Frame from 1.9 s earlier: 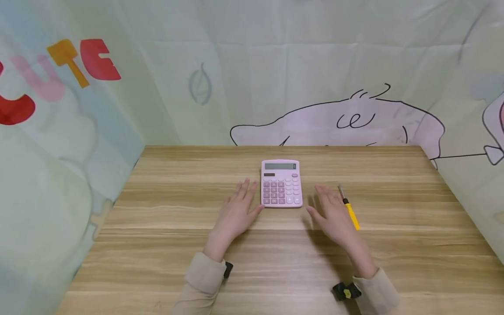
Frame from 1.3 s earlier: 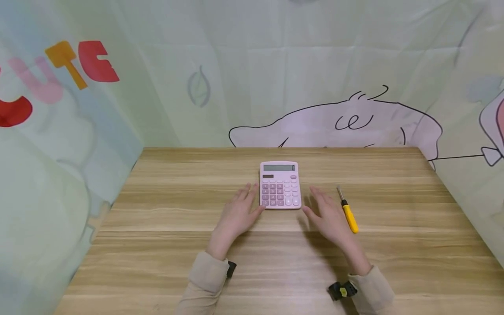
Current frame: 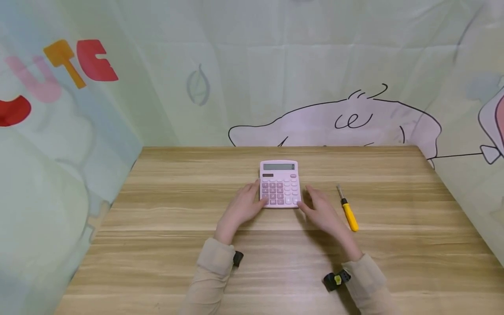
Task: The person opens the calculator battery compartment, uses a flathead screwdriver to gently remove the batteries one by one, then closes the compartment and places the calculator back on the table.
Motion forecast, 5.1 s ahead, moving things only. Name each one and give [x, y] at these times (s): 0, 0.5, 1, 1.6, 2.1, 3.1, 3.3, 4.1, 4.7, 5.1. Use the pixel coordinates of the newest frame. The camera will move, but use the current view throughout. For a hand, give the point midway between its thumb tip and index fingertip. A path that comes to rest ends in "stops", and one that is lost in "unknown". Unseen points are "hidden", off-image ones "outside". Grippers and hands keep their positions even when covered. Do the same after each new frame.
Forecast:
left hand: [254, 188] [255, 185] [255, 183] [252, 181] [252, 181] [251, 181] [251, 182] [250, 177] stops
right hand: [292, 193] [291, 189] [289, 184] [291, 182] [289, 180] stops

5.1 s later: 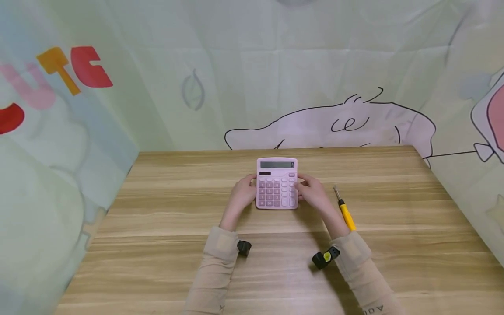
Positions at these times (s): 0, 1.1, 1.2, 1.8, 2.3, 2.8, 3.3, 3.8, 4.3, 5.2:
right hand: [285, 178] [286, 174] [286, 174] [287, 173] [287, 173] [288, 169] stops

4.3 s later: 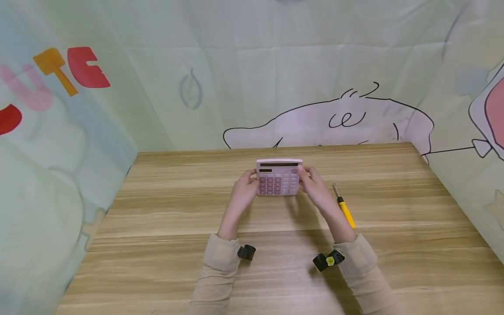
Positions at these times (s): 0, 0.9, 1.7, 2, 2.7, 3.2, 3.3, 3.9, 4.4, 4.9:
right hand: [289, 166] [289, 167] [288, 165] [289, 166] [290, 166] [290, 167] [290, 167] [289, 169] [289, 173] [286, 176]

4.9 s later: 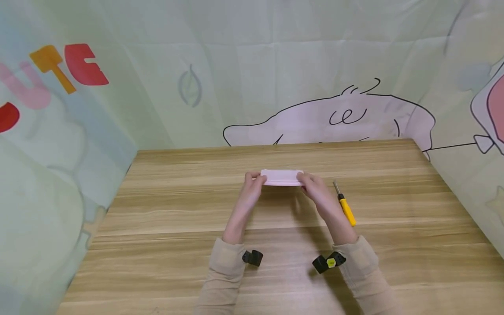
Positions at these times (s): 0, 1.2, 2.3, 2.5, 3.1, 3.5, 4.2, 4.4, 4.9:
pink calculator: [281, 178] [282, 191] stops
left hand: [255, 174] [256, 184] [256, 191] [256, 190] [258, 190] stops
right hand: [288, 176] [288, 182] [287, 188] [288, 188] [287, 188] [287, 188] [287, 188] [286, 188] [280, 191]

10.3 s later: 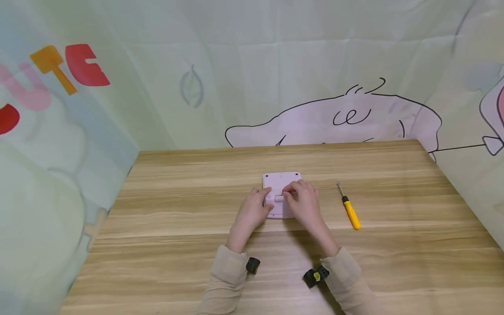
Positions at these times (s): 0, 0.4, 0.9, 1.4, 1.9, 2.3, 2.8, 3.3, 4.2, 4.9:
pink battery cover: [282, 198] [282, 198] [284, 198] [290, 198] [296, 200] [303, 203] [312, 205] [316, 213] stops
right hand: [274, 192] [274, 192] [276, 191] [283, 192] [289, 194] [296, 196] [306, 199] [309, 206] stops

